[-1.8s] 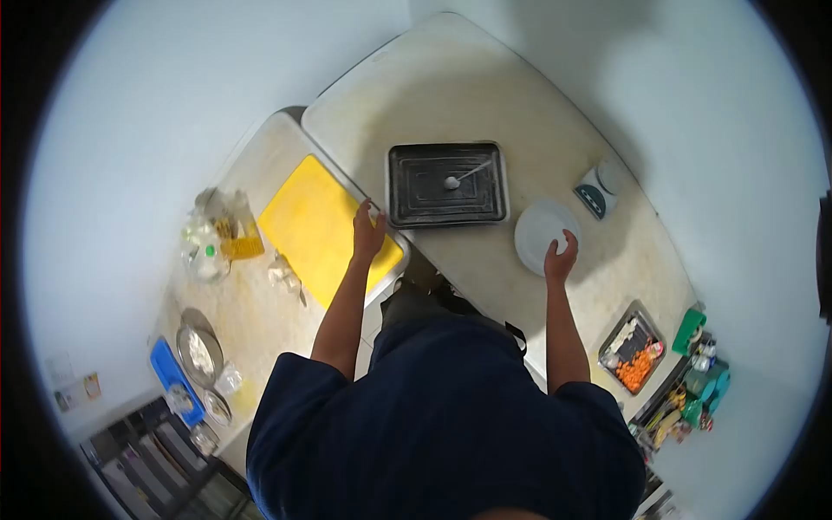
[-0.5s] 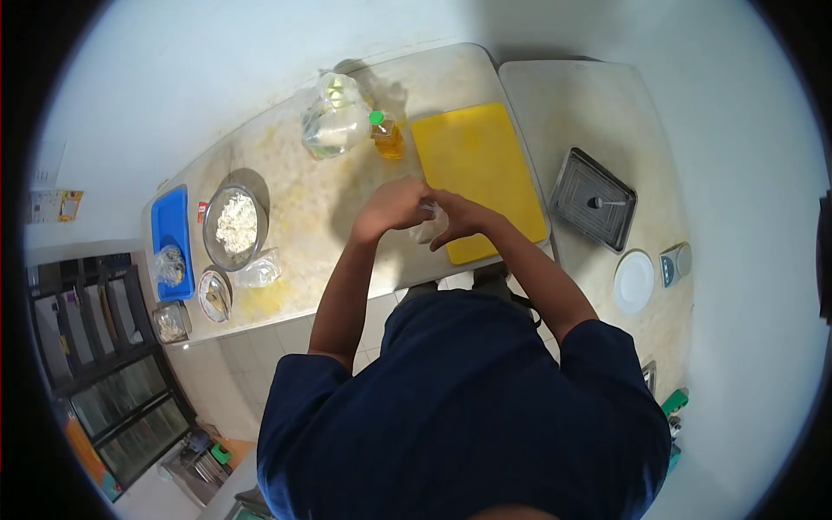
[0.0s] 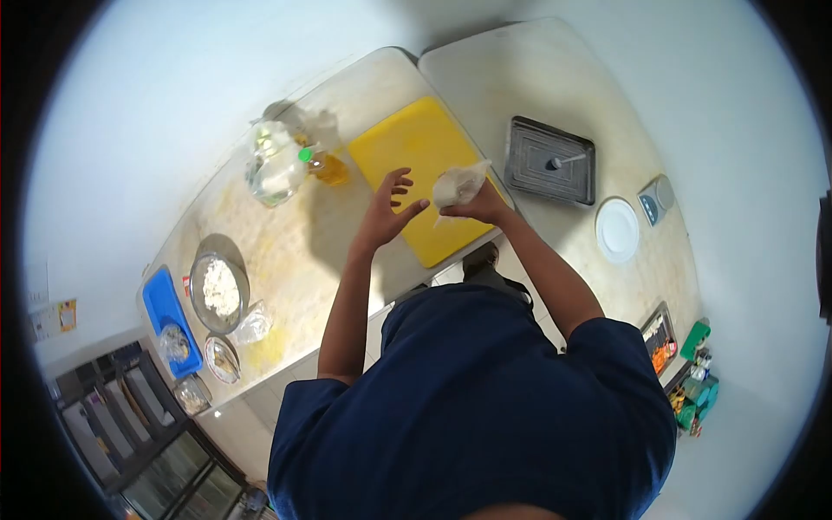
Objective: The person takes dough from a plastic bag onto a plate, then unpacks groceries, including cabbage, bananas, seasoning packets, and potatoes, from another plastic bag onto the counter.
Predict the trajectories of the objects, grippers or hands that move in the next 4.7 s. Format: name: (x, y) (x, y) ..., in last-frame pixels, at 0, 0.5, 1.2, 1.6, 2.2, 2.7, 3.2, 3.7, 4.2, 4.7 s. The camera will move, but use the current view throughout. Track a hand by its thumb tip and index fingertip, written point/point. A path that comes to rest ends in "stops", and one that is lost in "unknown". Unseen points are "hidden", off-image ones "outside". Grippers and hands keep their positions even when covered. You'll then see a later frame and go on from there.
white round plate: (618, 230) (618, 230) (618, 230) (609, 232) (618, 228) (612, 180) (610, 182) (596, 245) (579, 240) (565, 214)
small clear plastic dough bag: (459, 186) (552, 206) (572, 232) (561, 225) (545, 225) (539, 224) (535, 222) (555, 233) (554, 237) (545, 227)
left hand: (426, 206)/(409, 173) (554, 237)/(554, 201) (588, 247)/(590, 231) (581, 244)/(581, 226) (567, 243)/(564, 225) (563, 241)/(558, 222) (559, 241)/(554, 222) (570, 245)/(571, 233) (570, 247)/(570, 236) (563, 236)/(559, 229)
right hand: (443, 214)/(445, 186) (549, 216)/(559, 189) (620, 251)/(617, 253) (611, 253)/(615, 258) (620, 252)/(625, 249) (627, 204)/(636, 189) (626, 210)/(631, 201) (607, 269)/(611, 261) (592, 263)/(595, 254) (576, 240)/(578, 234)

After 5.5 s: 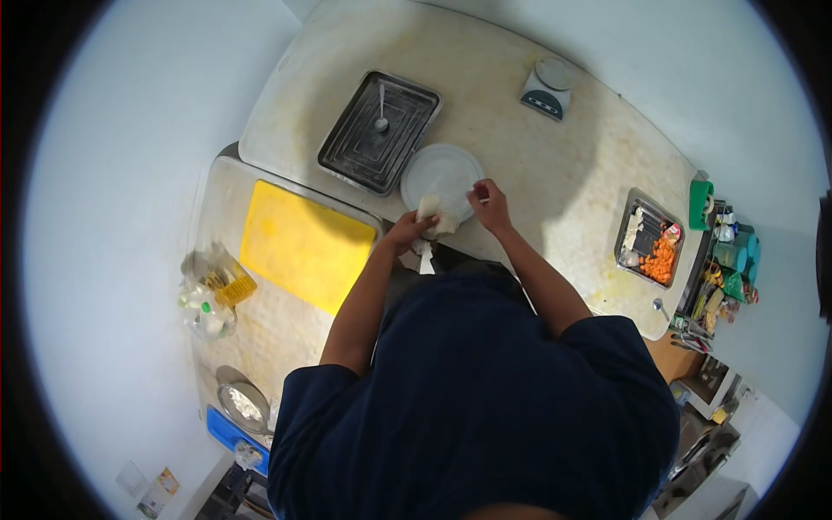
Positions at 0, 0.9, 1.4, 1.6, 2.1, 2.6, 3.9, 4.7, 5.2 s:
small clear plastic dough bag: (439, 214) (439, 215) (438, 220) (434, 221) (435, 219) (436, 211) (429, 189) (428, 178) (433, 180)
left hand: (437, 218)/(438, 218) (441, 211)/(436, 218) (441, 212)/(438, 217) (438, 217)/(437, 222) (437, 226)/(435, 228) (427, 228)/(425, 219) (410, 191)/(401, 179) (422, 180)/(420, 173) (421, 177)/(421, 175)
right hand: (467, 194)/(474, 188) (442, 181)/(435, 190) (435, 191)/(431, 199) (432, 194)/(430, 203) (437, 198)/(437, 197) (438, 191)/(442, 180) (420, 166)/(430, 173) (442, 174)/(436, 161) (447, 172)/(445, 163)

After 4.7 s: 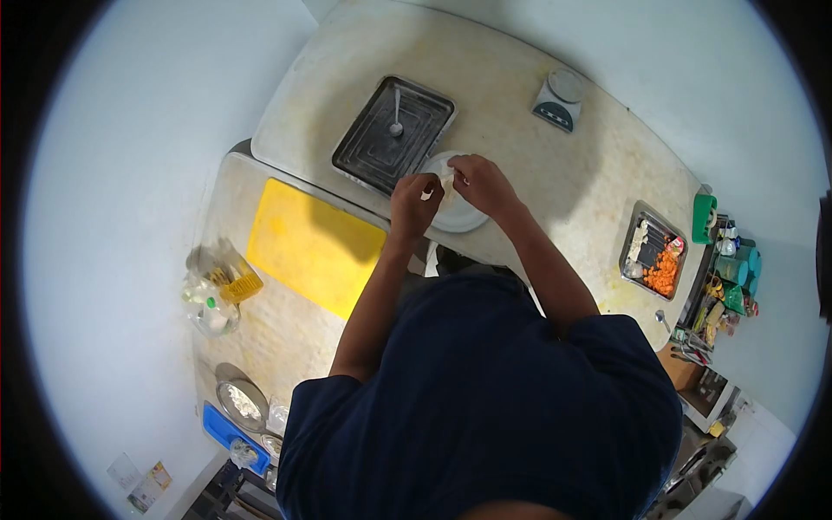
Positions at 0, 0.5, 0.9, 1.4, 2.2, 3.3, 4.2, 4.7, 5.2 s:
small clear plastic dough bag: (445, 183) (449, 186) (449, 187) (451, 189) (449, 188) (458, 194) (444, 226) (449, 222) (450, 222)
left hand: (438, 185)/(437, 178) (437, 183)/(436, 180) (432, 188)/(432, 181) (439, 191)/(437, 189) (428, 196)/(424, 189) (448, 183)/(445, 167) (432, 202)/(436, 203) (431, 211)/(434, 214) (435, 213)/(434, 216)
right hand: (458, 180)/(453, 167) (462, 179)/(460, 170) (465, 177)/(464, 169) (459, 171)/(469, 174) (474, 185)/(478, 187) (443, 214)/(449, 180) (445, 218)/(440, 212) (445, 209)/(447, 211) (446, 208)/(448, 213)

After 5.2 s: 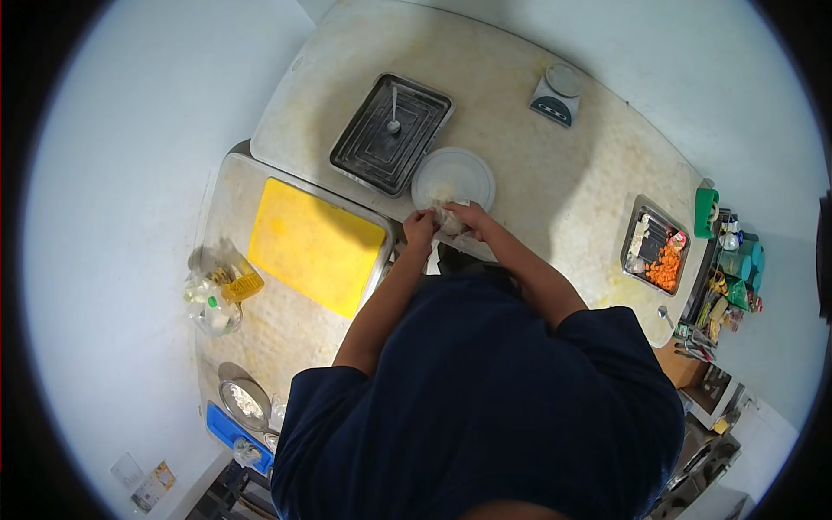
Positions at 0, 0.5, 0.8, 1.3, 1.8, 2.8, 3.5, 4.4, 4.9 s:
small clear plastic dough bag: (449, 218) (454, 219) (457, 218) (471, 207) (471, 203) (454, 195) (453, 194) (449, 206) (450, 213)
left hand: (434, 209)/(432, 213) (436, 215)/(429, 205) (431, 212)/(435, 214) (435, 209)/(434, 208) (436, 205)/(428, 198) (438, 195)/(438, 192) (445, 188)/(438, 182) (428, 196)/(433, 203) (439, 192)/(454, 199)
right hand: (444, 204)/(446, 209) (449, 210)/(451, 208) (457, 219)/(462, 208) (480, 220)/(484, 195) (475, 220)/(484, 189) (457, 214)/(457, 186) (460, 201)/(458, 189) (455, 204)/(448, 196) (468, 223)/(453, 213)

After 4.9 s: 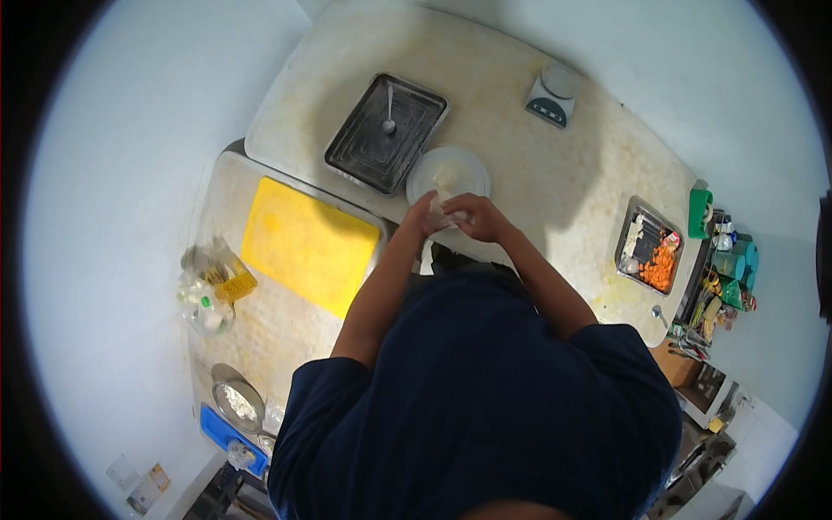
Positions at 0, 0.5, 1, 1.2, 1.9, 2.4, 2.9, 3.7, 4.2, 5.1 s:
small clear plastic dough bag: (445, 213) (448, 203) (454, 193) (459, 193) (475, 195) (481, 186) (472, 190) (456, 189) (456, 195) (459, 195)
left hand: (434, 192)/(449, 199) (441, 207)/(425, 198) (445, 200)/(433, 184) (441, 197)/(433, 178) (427, 186)/(434, 182) (439, 204)/(437, 180) (447, 176)/(455, 181) (438, 181)/(451, 185) (447, 181)/(452, 181) (439, 182)/(446, 183)
right hand: (463, 223)/(449, 213) (465, 212)/(456, 201) (471, 203)/(462, 191) (481, 200)/(469, 186) (493, 198)/(481, 182) (480, 198)/(475, 177) (468, 206)/(468, 171) (473, 194)/(456, 182) (466, 196)/(461, 191) (475, 197)/(470, 192)

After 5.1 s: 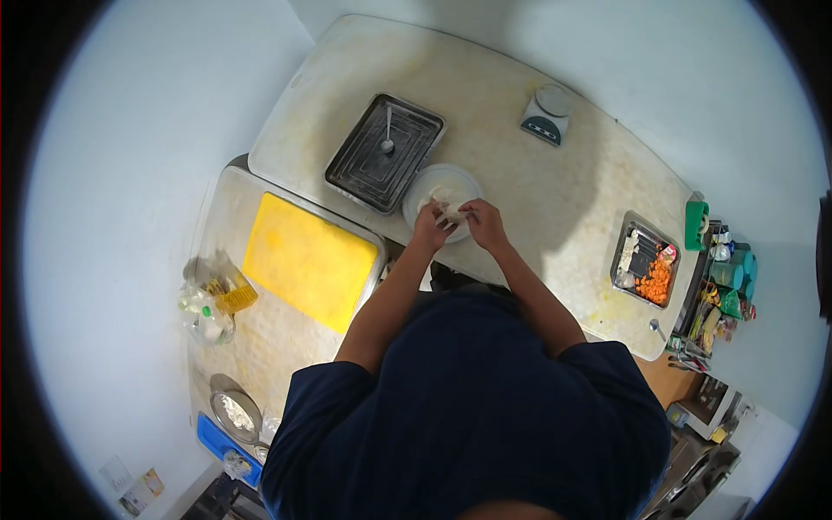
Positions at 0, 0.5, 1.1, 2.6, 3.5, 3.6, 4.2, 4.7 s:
small clear plastic dough bag: (454, 213) (457, 212) (484, 207) (471, 201) (464, 194) (453, 198) (370, 219) (296, 305)
left hand: (434, 201)/(442, 201) (439, 201)/(443, 198) (455, 224)/(453, 199) (444, 191)/(445, 189) (455, 204)/(454, 207) (445, 199)/(446, 204) (357, 227)/(353, 218) (291, 312)/(276, 304)
right hand: (469, 215)/(464, 210) (472, 212)/(469, 205) (497, 202)/(496, 194) (481, 199)/(486, 187) (464, 193)/(462, 183) (457, 192)/(453, 182) (376, 212)/(372, 205) (292, 297)/(292, 299)

